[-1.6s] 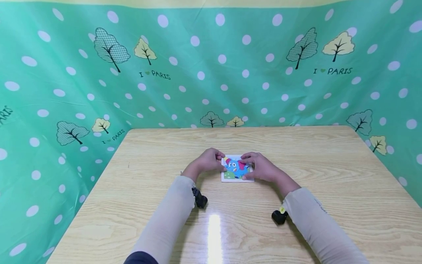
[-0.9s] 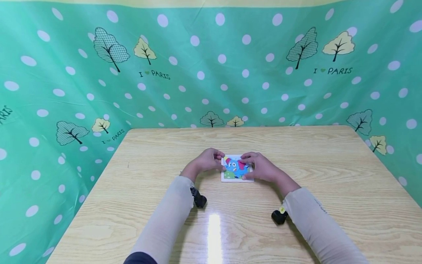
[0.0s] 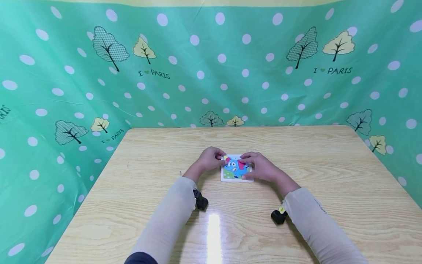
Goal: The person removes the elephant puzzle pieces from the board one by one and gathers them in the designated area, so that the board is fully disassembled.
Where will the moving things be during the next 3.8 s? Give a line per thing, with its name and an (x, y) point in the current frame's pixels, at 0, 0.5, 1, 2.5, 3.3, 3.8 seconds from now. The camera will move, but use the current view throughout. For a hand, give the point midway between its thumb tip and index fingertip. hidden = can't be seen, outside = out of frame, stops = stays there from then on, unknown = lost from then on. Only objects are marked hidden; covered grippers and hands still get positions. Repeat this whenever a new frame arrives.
puzzle piece with pink ear and yellow patch: (228, 159) (228, 159) (227, 159) (206, 157) (180, 159) (174, 156)
left hand: (224, 160) (225, 159) (225, 159) (202, 155) (175, 157) (168, 157)

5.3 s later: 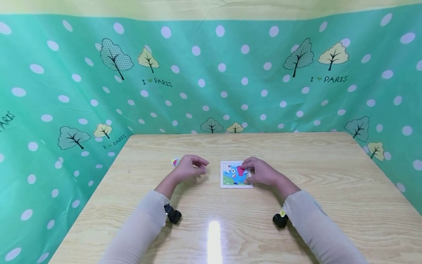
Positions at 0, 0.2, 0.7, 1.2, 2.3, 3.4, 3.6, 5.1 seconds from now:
puzzle piece with blue trunk: (227, 174) (227, 174) (227, 174) (227, 174) (228, 173) (227, 173) (226, 172) (202, 171)
left hand: (204, 169) (212, 172) (223, 174) (223, 176) (223, 172) (223, 172) (222, 170) (194, 171)

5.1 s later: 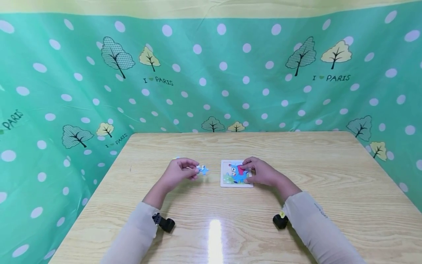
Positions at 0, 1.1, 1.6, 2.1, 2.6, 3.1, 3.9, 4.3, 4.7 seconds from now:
puzzle piece with blue trunk: (203, 170) (162, 171) stops
left hand: (195, 170) (154, 172) (156, 173) (168, 170) (200, 169) (219, 176) (223, 180) stops

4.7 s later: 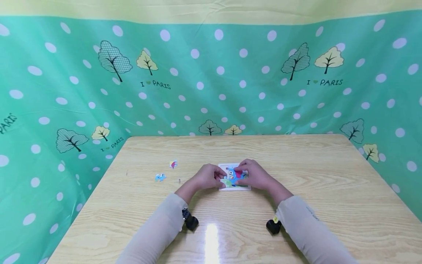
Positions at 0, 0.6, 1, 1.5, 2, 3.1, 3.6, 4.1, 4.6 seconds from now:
puzzle piece with green grass: (226, 183) (226, 183) (226, 182) (219, 182) (207, 177) (190, 165) (191, 163) (191, 162) hidden
left hand: (224, 183) (223, 183) (225, 181) (215, 180) (202, 175) (185, 165) (186, 164) (187, 162) (203, 162)

